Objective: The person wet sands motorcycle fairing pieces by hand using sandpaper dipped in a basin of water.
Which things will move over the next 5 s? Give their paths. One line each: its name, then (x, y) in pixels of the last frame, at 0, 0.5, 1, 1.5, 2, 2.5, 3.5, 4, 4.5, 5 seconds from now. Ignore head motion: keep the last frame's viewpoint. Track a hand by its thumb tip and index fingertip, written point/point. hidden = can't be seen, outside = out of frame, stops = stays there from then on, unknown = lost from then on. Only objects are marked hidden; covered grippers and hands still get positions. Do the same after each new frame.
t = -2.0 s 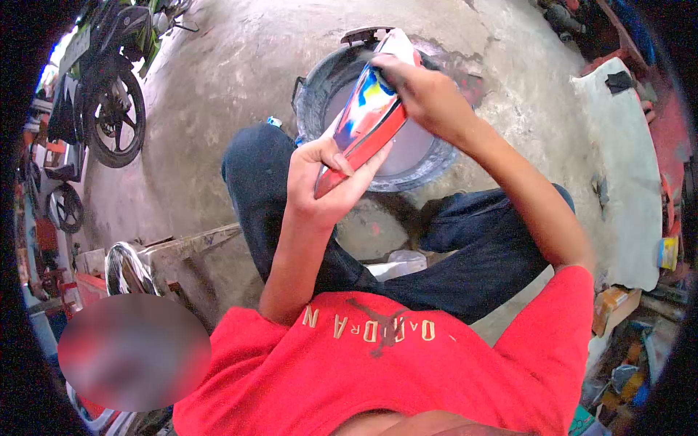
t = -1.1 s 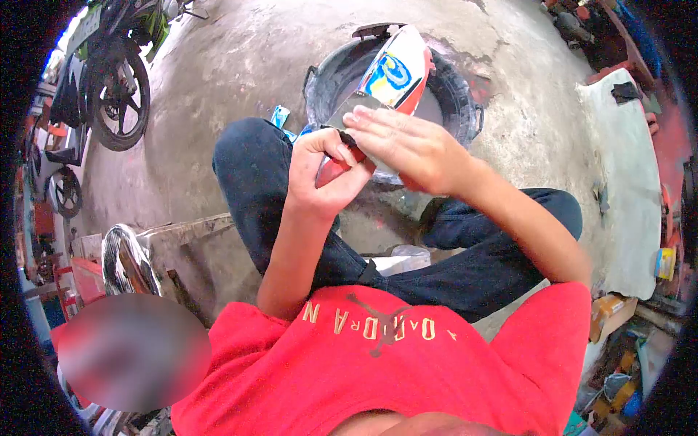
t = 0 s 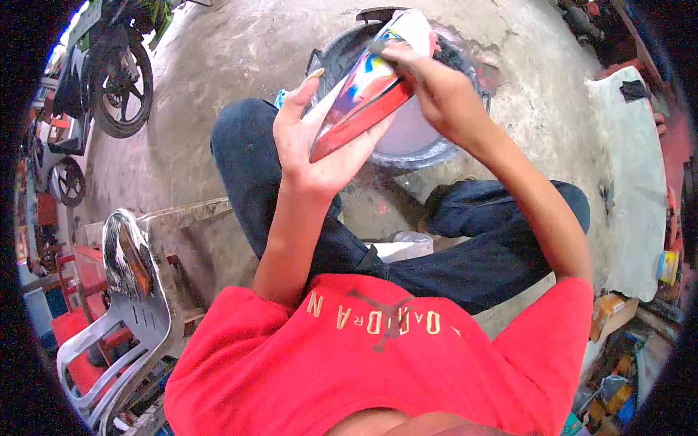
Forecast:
long red and white motorcycle fairing: (373, 82) (386, 70) (388, 70) (379, 77) (390, 64) (403, 68) (429, 72) (433, 64) (416, 5) (359, 35)
dark gray sandpaper piece: (380, 49) (344, 89) (342, 90) (379, 56) (343, 89) (426, 41) hidden hidden (495, 48) (479, 52)
left hand: (310, 76)/(367, 66) (298, 76)/(360, 67) (298, 85)/(352, 71) (311, 78)/(359, 64) (300, 81)/(362, 73) (372, 128)/(384, 76) (423, 174)/(424, 108) (440, 173)/(421, 126) (317, 22)/(302, 31) (249, 34)/(256, 47)
right hand: (410, 81)/(386, 51) (389, 123)/(360, 95) (393, 115)/(357, 91) (408, 83)/(386, 57) (392, 113)/(359, 89) (434, 48)/(430, 45) (447, 55)/(431, 58) (454, 60)/(447, 77) (479, 39)/(479, 56) (458, 47)/(472, 70)

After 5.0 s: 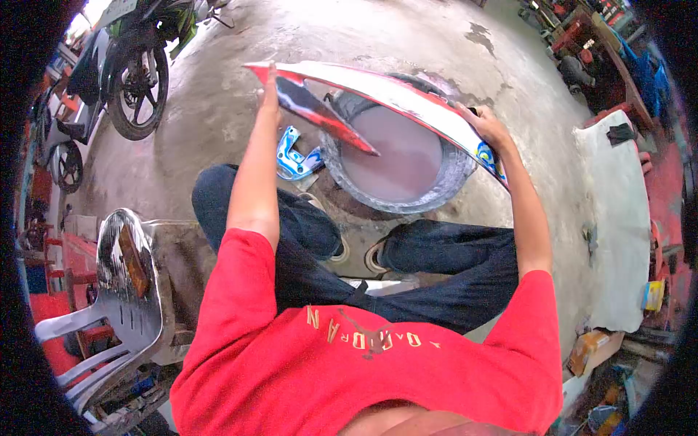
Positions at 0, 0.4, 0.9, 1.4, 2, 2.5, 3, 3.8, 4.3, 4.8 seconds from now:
long red and white motorcycle fairing: (371, 87) (360, 80) (344, 89) (340, 119) (363, 143) (369, 142) (372, 137) (372, 142) (376, 148) (376, 137)
dark gray sandpaper piece: (473, 111) (454, 92) (427, 111) (420, 101) (427, 121) (414, 162) (421, 159) (432, 155) (396, 128) (387, 125)
left hand: (272, 68)/(275, 81) (248, 66)/(258, 74) (258, 73)/(268, 80) (315, 129)/(319, 124) (345, 150)/(343, 141) (323, 145)/(345, 135) (344, 151)/(357, 138) (348, 147)/(370, 136) (366, 140)/(391, 130) (365, 126)/(390, 117)
right hand: (456, 106)/(465, 127) (457, 87)/(456, 89) (430, 89)/(422, 99) (419, 78)/(412, 81) (441, 104)/(433, 107) (412, 160)/(416, 159) (394, 173)/(397, 169) (430, 143)/(432, 148) (402, 143)/(397, 126) (398, 144)/(390, 125)

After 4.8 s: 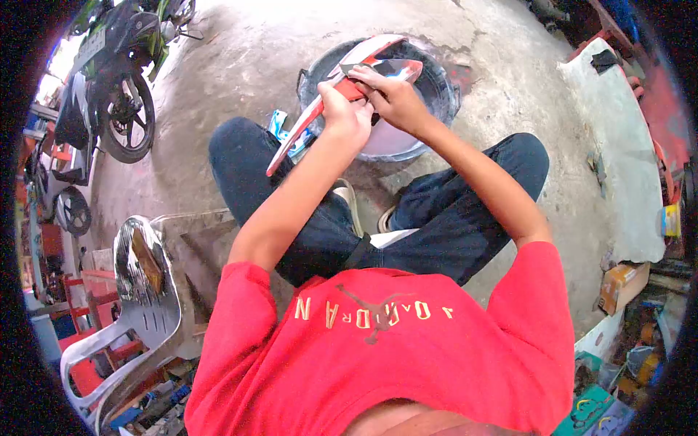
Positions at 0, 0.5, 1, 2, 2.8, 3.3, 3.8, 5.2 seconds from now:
long red and white motorcycle fairing: (345, 85) (343, 83) (330, 93) (329, 91) (336, 87) (338, 79) (336, 89) (336, 89)
dark gray sandpaper piece: (350, 71) (355, 62) (337, 74) (332, 79) (366, 63) (370, 57) (339, 71) (334, 72)
left hand: (331, 77)/(354, 66) (325, 78)/(350, 70) (315, 86)/(339, 76) (316, 84)/(339, 70) (314, 87)/(337, 78) (311, 75)/(328, 70) (302, 81)/(333, 74) (308, 80)/(334, 74)
right hand: (364, 85)/(353, 70) (362, 78)/(357, 63) (352, 92)/(338, 76) (349, 98)/(332, 83) (372, 76)/(364, 63) (377, 71)/(371, 59) (359, 86)/(343, 71) (352, 94)/(339, 73)

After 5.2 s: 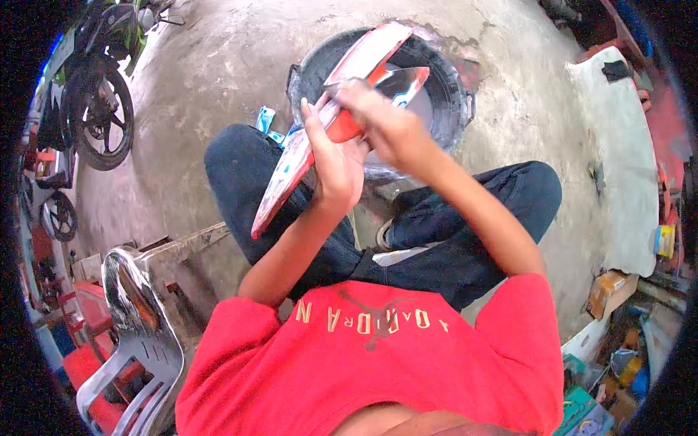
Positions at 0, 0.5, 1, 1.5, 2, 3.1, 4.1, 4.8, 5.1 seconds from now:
long red and white motorcycle fairing: (340, 114) (350, 107) (339, 111) (344, 108) (350, 110) (355, 114) (358, 118) (360, 120) (364, 122)
dark gray sandpaper piece: (338, 92) (383, 67) (349, 98) (367, 85) (377, 75) (364, 97) (408, 83) (388, 77) (384, 86)
left hand: (303, 106)/(337, 90) (318, 105)/(338, 90) (293, 107)/(332, 85) (295, 109)/(332, 92) (306, 108)/(338, 91) (345, 122)/(341, 96) (320, 117)/(351, 94) (326, 127)/(338, 96) (331, 130)/(339, 94)
right hand: (361, 122)/(346, 94) (390, 87)/(381, 66) (366, 132)/(352, 105) (379, 117)/(370, 91) (384, 104)/(373, 79) (383, 133)/(360, 109) (410, 94)/(406, 72) (405, 101)/(383, 80) (405, 107)/(384, 86)

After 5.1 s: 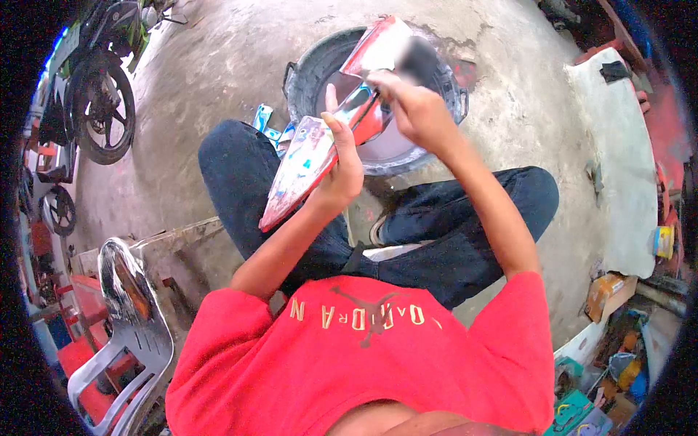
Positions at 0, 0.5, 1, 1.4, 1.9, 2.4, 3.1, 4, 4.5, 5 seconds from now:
long red and white motorcycle fairing: (351, 111) (345, 114) (343, 116) (343, 113) (338, 108) (344, 109) (346, 111) (337, 106) (333, 113) (329, 113)
dark gray sandpaper piece: (372, 78) (353, 100) (355, 98) (371, 78) (343, 110) (374, 76) (381, 72) (426, 98) (386, 131) (386, 138)
left hand: (317, 117)/(329, 87) (315, 124)/(331, 88) (305, 119)/(330, 93) (301, 119)/(326, 90) (307, 119)/(330, 86) (305, 119)/(333, 91) (305, 122)/(337, 89) (292, 116)/(325, 83) (292, 119)/(324, 88) (267, 121)/(310, 97)
right hand: (393, 99)/(372, 78) (374, 132)/(350, 110) (374, 124)/(360, 100) (384, 100)/(373, 77) (367, 143)/(339, 120) (387, 98)/(375, 77) (393, 97)/(376, 76) (431, 87)/(431, 93) (382, 139)/(385, 135) (394, 133)/(395, 131)

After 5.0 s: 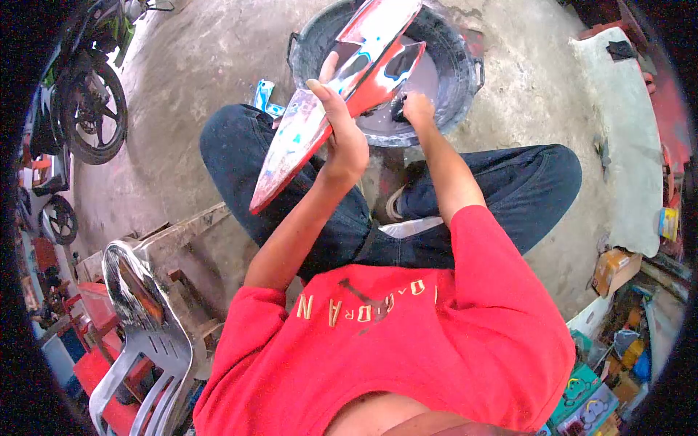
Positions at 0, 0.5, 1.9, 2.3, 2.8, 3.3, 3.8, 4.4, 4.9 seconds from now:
long red and white motorcycle fairing: (349, 82) (354, 79) (371, 81) (366, 83) (374, 80) (365, 79) (369, 82) (369, 76) (373, 76)
dark gray sandpaper piece: (398, 108) (451, 47) (383, 43) (366, 64) (398, 45) (378, 61) (385, 51) (363, 78) (393, 43)
left hand: (279, 93)/(324, 66) (314, 83)/(341, 51) (334, 84)/(342, 56) (330, 75)/(337, 56) (338, 85)/(348, 56) (326, 81)/(345, 47) (330, 83)/(353, 57) stops
right hand: (406, 103)/(407, 101) (441, 56)/(447, 48) (398, 61)/(382, 41) (400, 88)/(377, 69) (416, 64)/(397, 44) (400, 93)/(384, 66) (407, 78)/(393, 53) (397, 109)/(373, 83) (408, 70)/(391, 44)

